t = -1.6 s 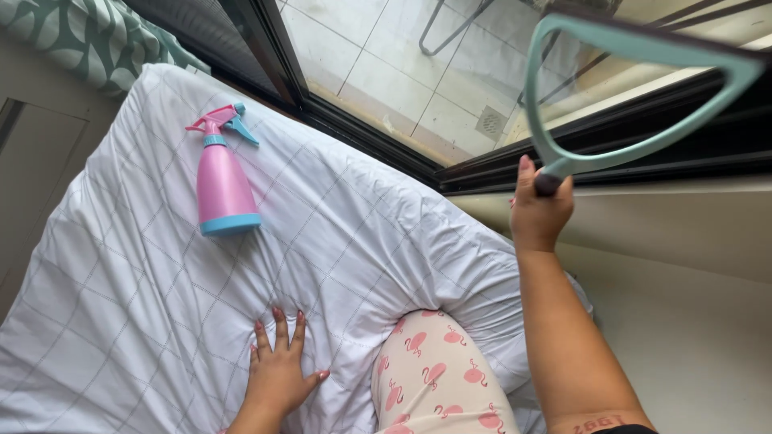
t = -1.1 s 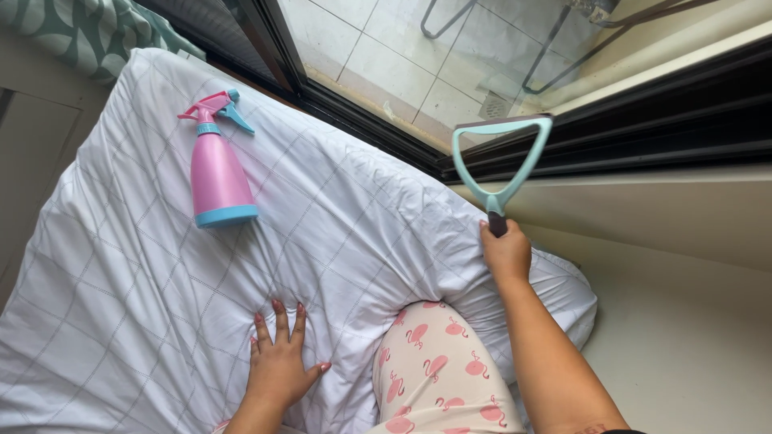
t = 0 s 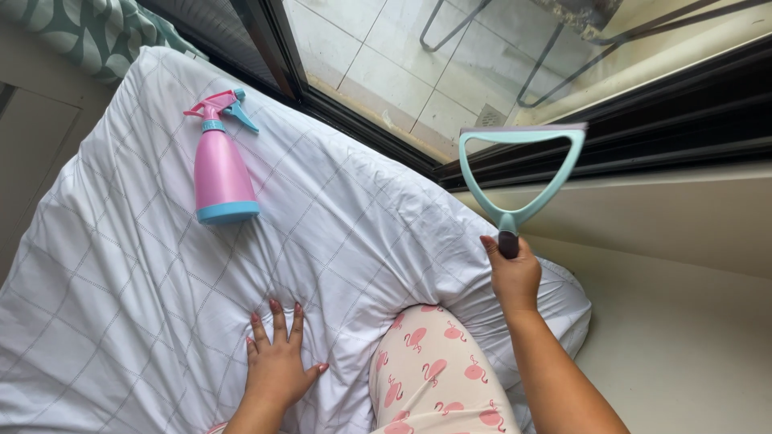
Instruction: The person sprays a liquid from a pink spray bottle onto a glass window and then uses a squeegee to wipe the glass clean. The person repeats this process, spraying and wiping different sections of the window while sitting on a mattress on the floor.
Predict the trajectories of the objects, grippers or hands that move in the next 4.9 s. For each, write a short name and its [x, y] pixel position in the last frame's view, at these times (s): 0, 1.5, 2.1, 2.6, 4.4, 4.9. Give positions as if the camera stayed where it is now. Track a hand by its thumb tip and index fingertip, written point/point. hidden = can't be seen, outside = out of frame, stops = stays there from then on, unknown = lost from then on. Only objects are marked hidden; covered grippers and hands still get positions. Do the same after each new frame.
mint green squeegee: [519, 181] [466, 195] [458, 175] [532, 175] [566, 178] [637, 175]
left hand: [325, 367]/[296, 305] [323, 369]/[294, 307] [323, 372]/[296, 310] [322, 370]/[294, 307] [355, 427]/[346, 420] [292, 321]/[292, 312]
right hand: [481, 238]/[498, 250] [485, 223]/[504, 229] [481, 203]/[493, 205] [572, 223]/[589, 203] [618, 228]/[624, 200] [646, 267]/[654, 254]

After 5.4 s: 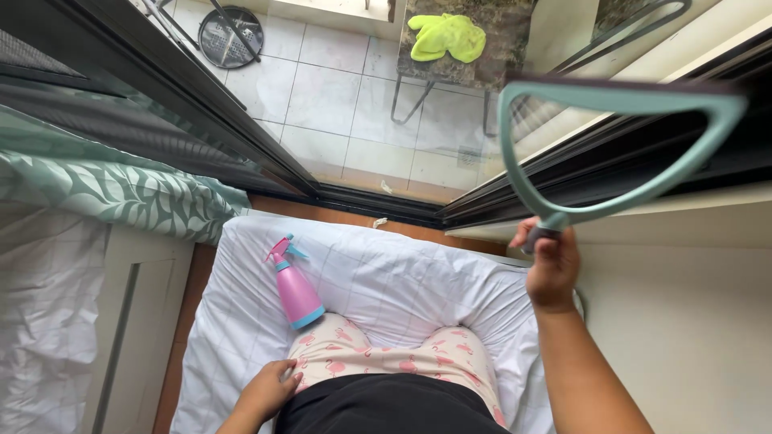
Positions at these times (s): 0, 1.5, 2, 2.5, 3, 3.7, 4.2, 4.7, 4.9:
mint green squeegee: [597, 157] [494, 222] [447, 228] outside [403, 140] outside [364, 44] outside [437, 57]
pink and blue spray bottle: [296, 287] [296, 287] [296, 287] [296, 302] [295, 372] [308, 376] [297, 325] [268, 326] [249, 332]
right hand: [546, 245]/[532, 225] [482, 279]/[493, 276] [449, 293]/[465, 279] [434, 15]/[427, 17] [378, 220]/[377, 227] [342, 128]/[357, 126] [346, 150]/[378, 149] [306, 108]/[350, 102] [429, 165]/[471, 163]

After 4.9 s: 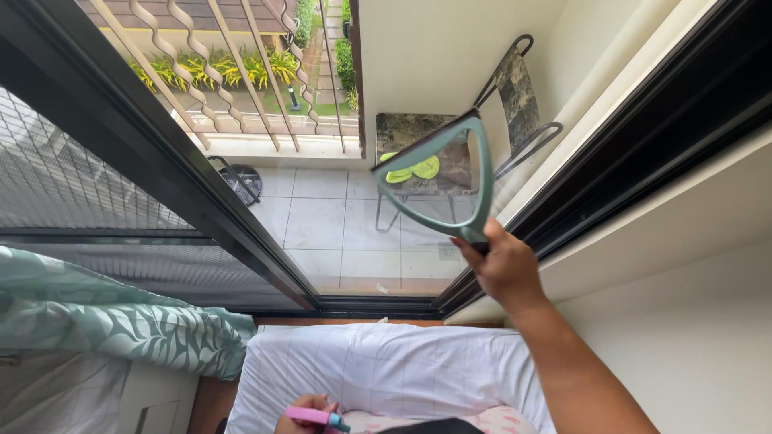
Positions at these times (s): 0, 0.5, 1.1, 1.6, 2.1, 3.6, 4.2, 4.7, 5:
mint green squeegee: [443, 183] [359, 151] [501, 181] [405, 154] [369, 132] [455, 202] [469, 176] [449, 254] [462, 232]
pink and blue spray bottle: [316, 420] [336, 400] [337, 381] [312, 368] [308, 366] [318, 359] [380, 325] [371, 333] [368, 324]
left hand: [336, 406]/[327, 411] [346, 379]/[338, 389] [328, 365]/[328, 361] [307, 365]/[308, 355] [299, 363]/[303, 350] [315, 378]/[313, 356] [337, 390]/[337, 371] [353, 397]/[349, 375] [359, 400]/[356, 385]
right hand: [451, 241]/[475, 236] [397, 230]/[421, 218] [508, 251]/[524, 251] [405, 230]/[413, 225] [385, 212]/[399, 203] [447, 250]/[444, 259] [455, 190]/[442, 188] [439, 289]/[439, 303] [444, 259]/[440, 258]

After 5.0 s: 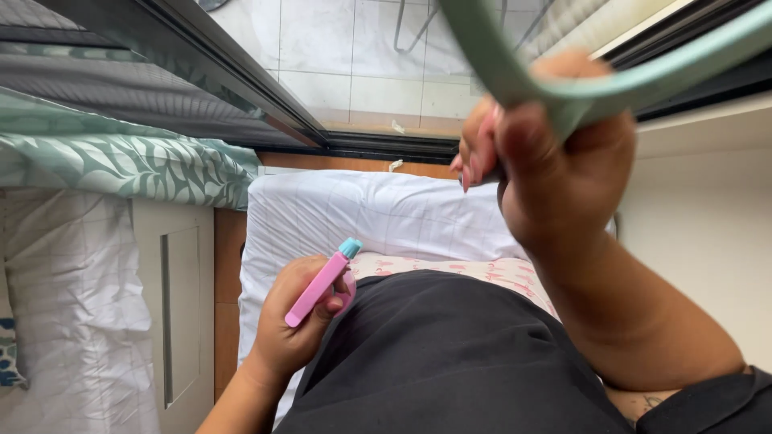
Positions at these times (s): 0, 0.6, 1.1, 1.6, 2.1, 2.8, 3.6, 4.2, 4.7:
mint green squeegee: [567, 66] [479, 116] [461, 48] [412, 85] [389, 67] [330, 60] [508, 56] [713, 110] [548, 114]
pink and blue spray bottle: [328, 286] [312, 281] [305, 284] [295, 279] [286, 285] [282, 291] [309, 287] [323, 287] [328, 280]
left hand: [342, 300]/[339, 279] [329, 295]/[327, 271] [323, 298]/[323, 277] [310, 301]/[302, 268] [304, 304]/[295, 275] [298, 309]/[291, 283] [328, 304]/[320, 278] [341, 301]/[333, 275] [347, 298]/[339, 272]
right hand: [509, 133]/[493, 122] [439, 149]/[444, 165] [412, 81]/[423, 108] [382, 143]/[388, 152] [356, 122]/[373, 145] [319, 118]/[342, 125] [463, 102]/[474, 125] outside/[669, 88] [546, 141]/[522, 167]

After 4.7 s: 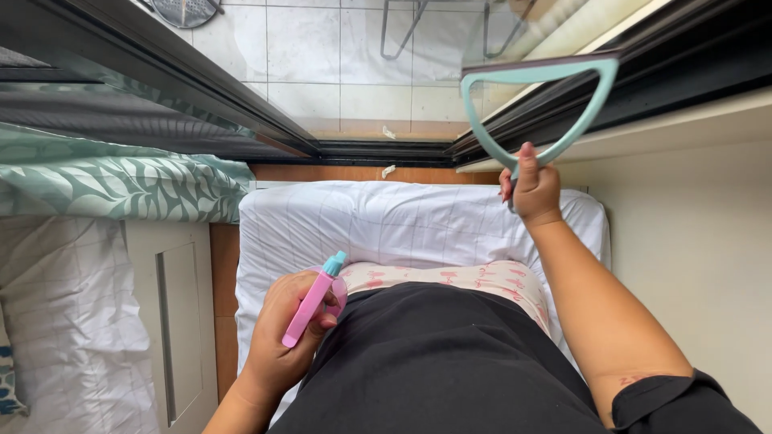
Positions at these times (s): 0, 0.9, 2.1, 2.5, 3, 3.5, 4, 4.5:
mint green squeegee: [534, 118] [536, 128] outside [628, 80] [745, 104] [611, 117] [532, 124] outside
right hand: [533, 146]/[512, 172] [539, 150]/[519, 182] outside/[713, 129] [618, 117]/[568, 140] outside/[703, 116] unknown

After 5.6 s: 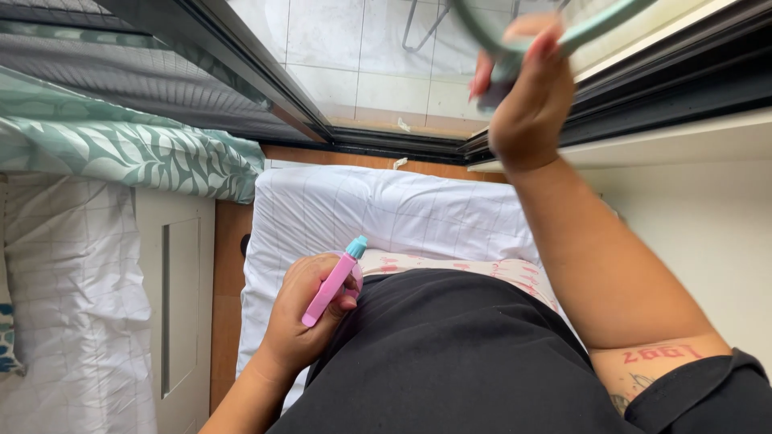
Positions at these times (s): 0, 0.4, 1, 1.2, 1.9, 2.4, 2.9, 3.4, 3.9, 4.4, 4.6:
mint green squeegee: [531, 24] [482, 51] [431, 62] [402, 68] [382, 96] outside [313, 49] outside [570, 138] outside outside
pink and blue spray bottle: [337, 282] [340, 277] [321, 277] [317, 277] [288, 287] [294, 277] [269, 299] [274, 297] [292, 298] [301, 298] [302, 292]
left hand: [358, 297]/[350, 273] [362, 294]/[356, 271] [344, 291]/[336, 267] [342, 290]/[333, 270] [312, 296]/[302, 275] [317, 292]/[306, 267] [293, 308]/[281, 288] [298, 308]/[284, 286] [315, 309]/[305, 288] [323, 309]/[312, 285] [325, 303]/[315, 281]
right hand: [545, 36]/[497, 56] [492, 98]/[463, 108] [413, 114]/[420, 126] [392, 125]/[399, 130] [389, 133]/[407, 142] outside [326, 101]/[351, 107] [347, 63]/[372, 76] [559, 169]/[582, 178] [346, 63]/[377, 75] [454, 61]/[474, 82]

